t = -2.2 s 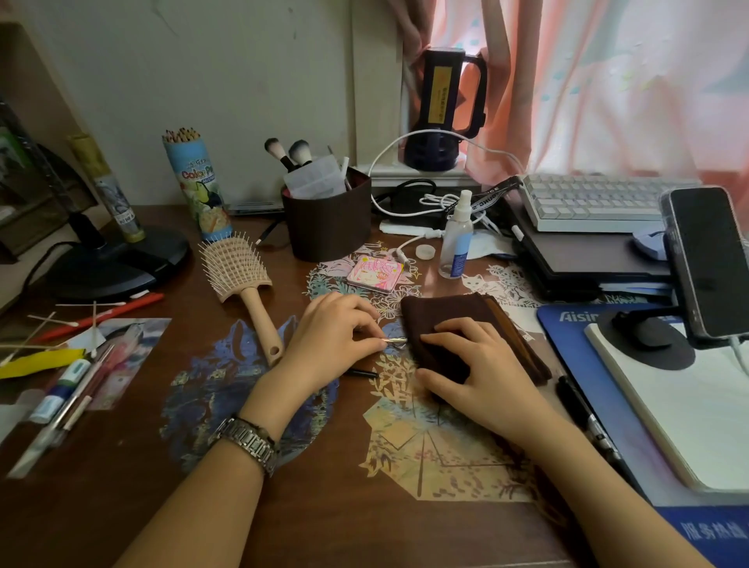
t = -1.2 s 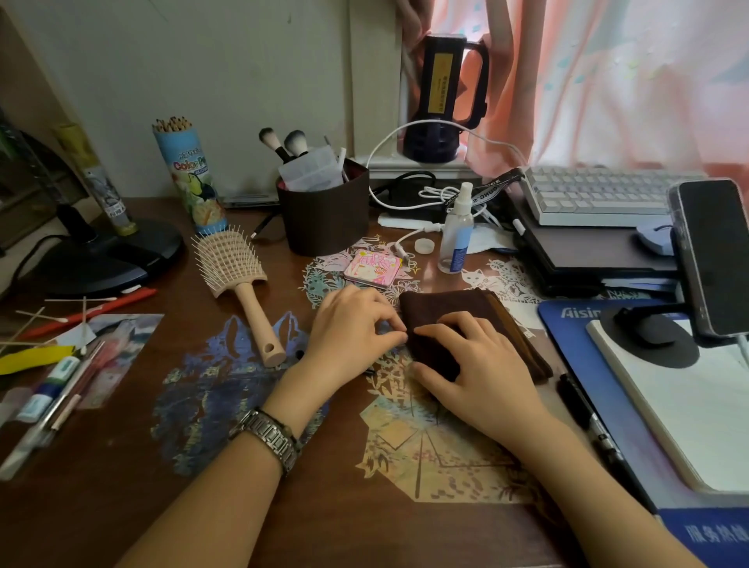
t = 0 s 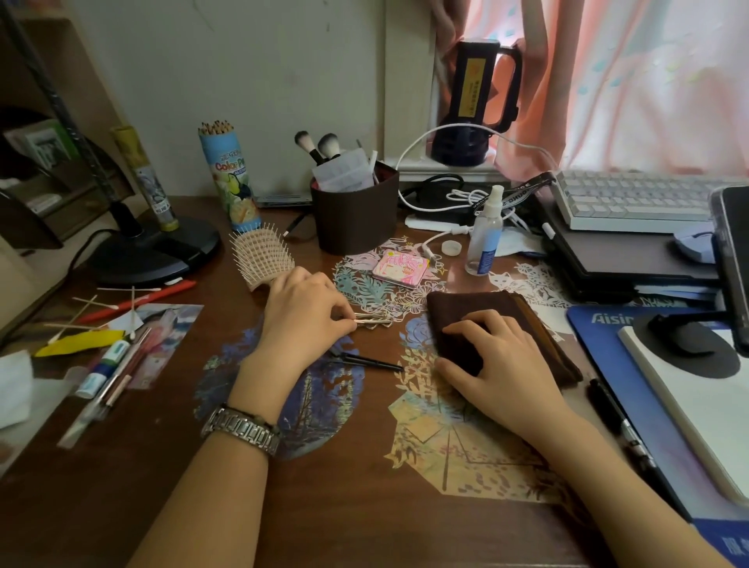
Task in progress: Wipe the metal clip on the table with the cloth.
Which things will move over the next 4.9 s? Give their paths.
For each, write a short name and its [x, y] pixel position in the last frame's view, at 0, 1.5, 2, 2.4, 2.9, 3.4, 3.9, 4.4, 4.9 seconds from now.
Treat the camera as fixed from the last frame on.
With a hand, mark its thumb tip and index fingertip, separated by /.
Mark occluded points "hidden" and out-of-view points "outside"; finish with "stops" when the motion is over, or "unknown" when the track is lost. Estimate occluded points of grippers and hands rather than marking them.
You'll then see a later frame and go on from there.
long dark metal hair clip: [365, 361] [399, 339] [419, 337] [426, 340] [422, 336] [417, 342] stops
left hand: [363, 312]/[356, 310] [382, 333]/[382, 329] [406, 327]/[407, 317] [423, 330]/[422, 320] [437, 337]/[433, 322] [413, 333]/[407, 324] [393, 332]/[392, 321] [390, 325]/[391, 329] [393, 322]/[384, 330]
right hand: [434, 359]/[441, 326] [445, 355]/[450, 332] [454, 350]/[455, 335] [439, 359]/[443, 332] [438, 361]/[438, 332] [444, 364]/[443, 337] [450, 356]/[457, 353] [469, 340]/[473, 345] [465, 342]/[469, 347]

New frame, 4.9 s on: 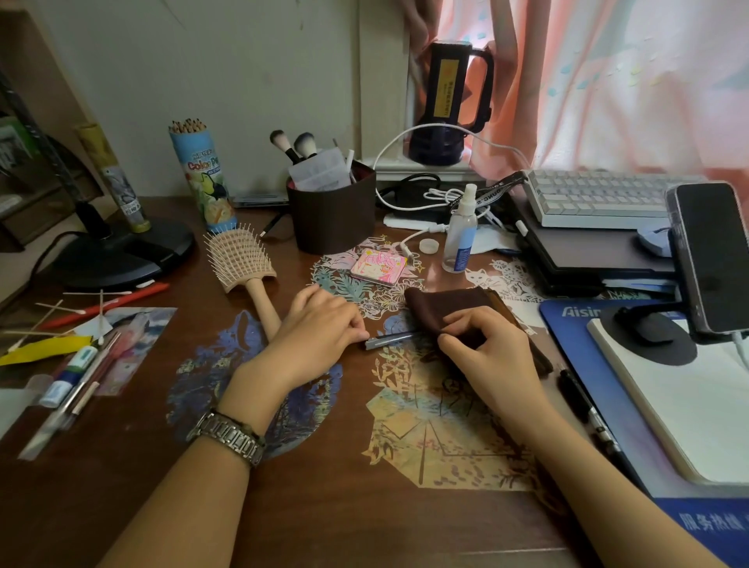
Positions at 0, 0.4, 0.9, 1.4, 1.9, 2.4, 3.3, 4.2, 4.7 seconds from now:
long dark metal hair clip: [390, 340] [388, 331] [391, 329] [394, 330] [399, 326] [398, 321] [361, 320] [338, 316] [340, 317]
left hand: [371, 320]/[363, 328] [367, 310]/[366, 313] [381, 323]/[375, 317] [387, 324]/[380, 317] [404, 321]/[396, 312] [412, 322]/[406, 313] [345, 315]/[336, 304] [314, 298]/[315, 286] [328, 282]/[322, 269]
right hand: [442, 337]/[446, 342] [441, 340]/[443, 343] [440, 339]/[442, 342] [438, 341]/[426, 317] [433, 344]/[417, 314] [416, 345]/[408, 313] [422, 346]/[417, 319] [419, 348]/[415, 318] [422, 345]/[422, 316]

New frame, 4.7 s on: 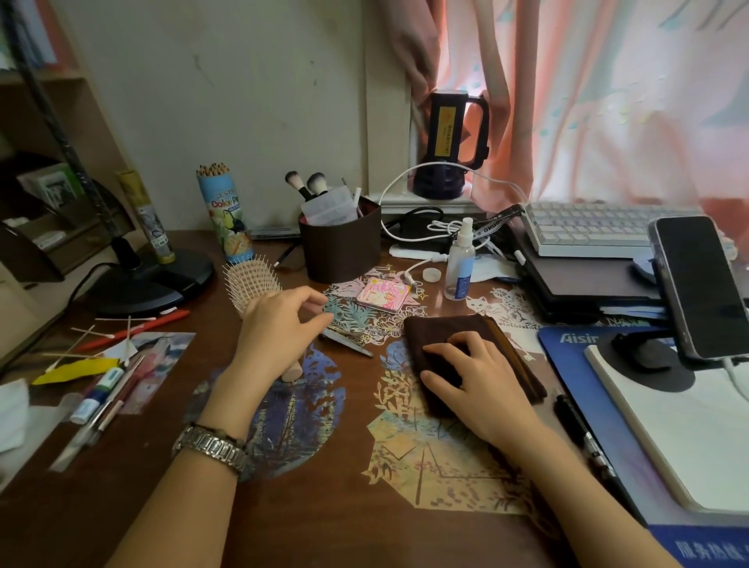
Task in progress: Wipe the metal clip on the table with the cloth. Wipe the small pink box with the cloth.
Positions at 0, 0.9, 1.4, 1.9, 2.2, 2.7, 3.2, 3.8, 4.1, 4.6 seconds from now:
folded brown cloth: [470, 356] [470, 356] [470, 356] [470, 356] [470, 356] [468, 357] [470, 360] [456, 365] [455, 366] [462, 367]
small pink box: [383, 294] [386, 293] [388, 296] [375, 285] [354, 344] [380, 394] [384, 397] [396, 392] stops
left hand: [334, 308]/[328, 296] [392, 316]/[392, 273] [391, 317]/[392, 284] [387, 309]/[378, 268] [369, 374]/[358, 317] [397, 424]/[379, 363] [394, 428]/[383, 361] [402, 421]/[390, 353] [400, 416]/[387, 353] [399, 411]/[384, 353]
right hand: [421, 368]/[422, 341] [419, 364]/[421, 337] [417, 363]/[420, 335] [417, 363]/[421, 335] [416, 363]/[420, 336] [415, 376]/[426, 357] [429, 380]/[438, 381] [422, 382]/[428, 382] [409, 363]/[402, 344] [423, 378]/[404, 358]

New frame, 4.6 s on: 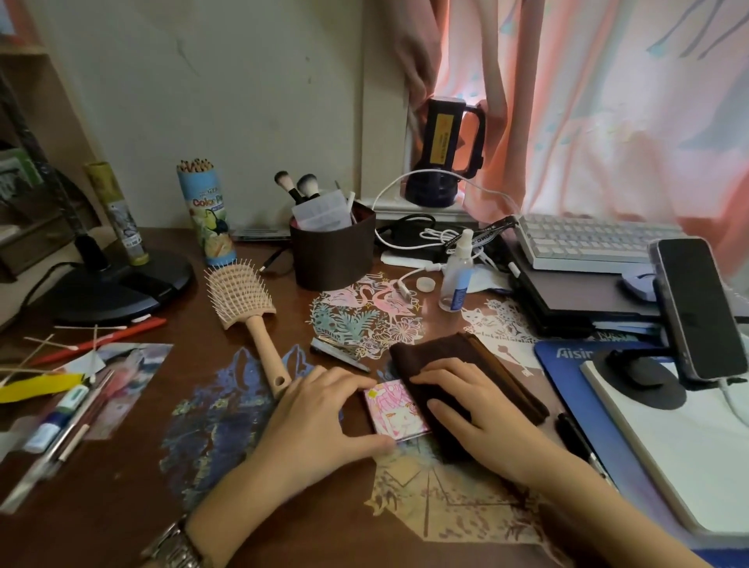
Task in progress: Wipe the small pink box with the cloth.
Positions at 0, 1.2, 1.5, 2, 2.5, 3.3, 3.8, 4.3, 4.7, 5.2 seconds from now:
folded brown cloth: [463, 385] [457, 399] [454, 398] [453, 399] [455, 419] [481, 419] [483, 429] stops
small pink box: [396, 411] [389, 414] [388, 413] [394, 412] [397, 411] [401, 409] [384, 415] [372, 413] [377, 406] [375, 397]
left hand: [404, 437]/[385, 372] [400, 446]/[377, 378] [397, 446]/[375, 379] [402, 428]/[385, 373] [386, 421]/[374, 376] [425, 439]/[398, 377] [386, 448]/[362, 386] [367, 439]/[358, 374] [371, 418]/[361, 387] [357, 383]/[362, 373]
right hand: [426, 399]/[405, 377] [411, 407]/[389, 378] [426, 408]/[401, 377] [415, 410]/[390, 381] [425, 447]/[394, 410] [448, 435]/[425, 389] [411, 460]/[401, 390] [386, 447]/[372, 388] [394, 417]/[381, 390] [397, 381]/[393, 361]

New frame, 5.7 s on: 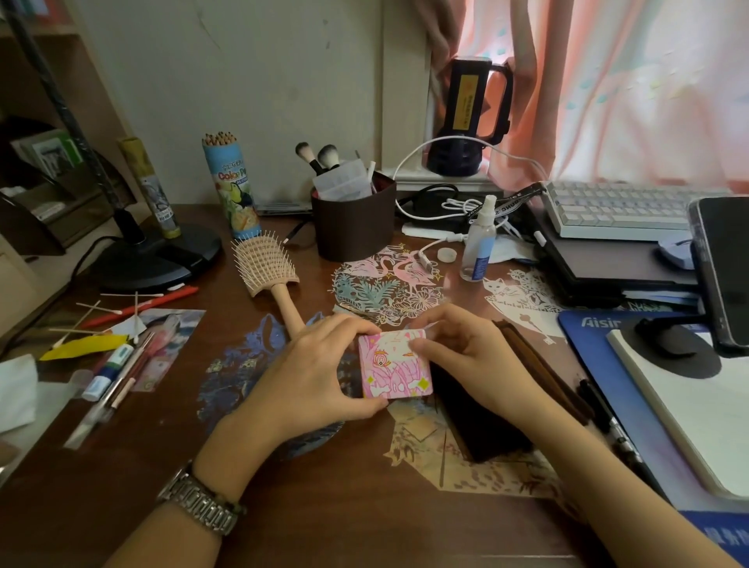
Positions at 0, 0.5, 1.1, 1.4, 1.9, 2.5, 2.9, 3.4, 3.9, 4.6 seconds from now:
folded brown cloth: [497, 392] [497, 392] [492, 391] [494, 387] [498, 384] [492, 384] [490, 380] [473, 367] [449, 371] [458, 401]
small pink box: [394, 364] [394, 373] [388, 390] [388, 390] [405, 384] [411, 378] [410, 377] [403, 377] hidden hidden
left hand: [391, 398]/[382, 333] [392, 415]/[381, 343] [385, 425]/[379, 359] [381, 428]/[379, 356] [402, 421]/[394, 354] [404, 407]/[395, 351] [407, 408]/[399, 342] [407, 401]/[396, 334] [403, 399]/[389, 332] [378, 372]/[373, 332]
right hand: [413, 342]/[413, 331] [408, 349]/[407, 340] [417, 371]/[435, 352] [425, 382]/[438, 366] [447, 370]/[452, 368] [468, 402]/[441, 368] [456, 399]/[427, 364] [435, 373]/[410, 346] [406, 379]/[384, 354] [422, 423]/[393, 389]

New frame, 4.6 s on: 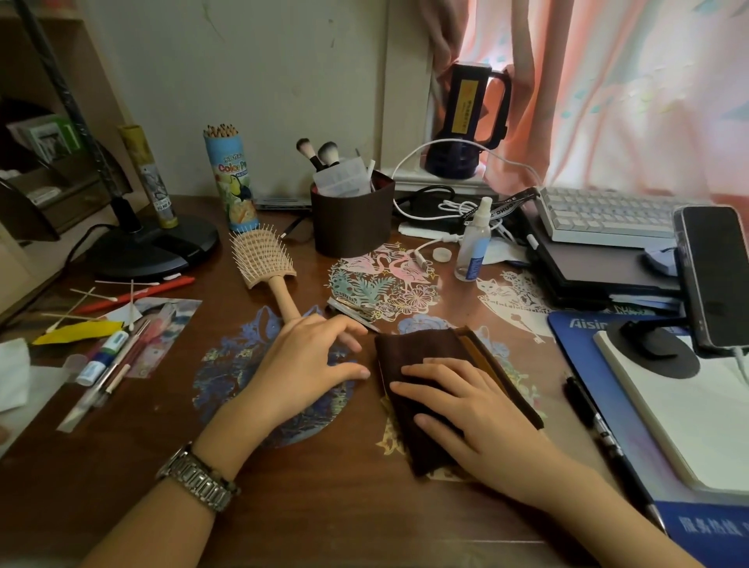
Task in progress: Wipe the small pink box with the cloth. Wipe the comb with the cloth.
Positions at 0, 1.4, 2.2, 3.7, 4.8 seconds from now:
folded brown cloth: [451, 394] [483, 386] stops
small pink box: hidden [393, 368] [404, 290] stops
left hand: [373, 364]/[370, 325] [388, 398]/[382, 336] [321, 317]/[316, 307] [254, 302]/[257, 286] [241, 303]/[242, 287]
right hand: [416, 413]/[387, 381] [390, 403]/[380, 327] [391, 315]/[401, 269] [283, 302]/[288, 278] [289, 311]/[290, 284]

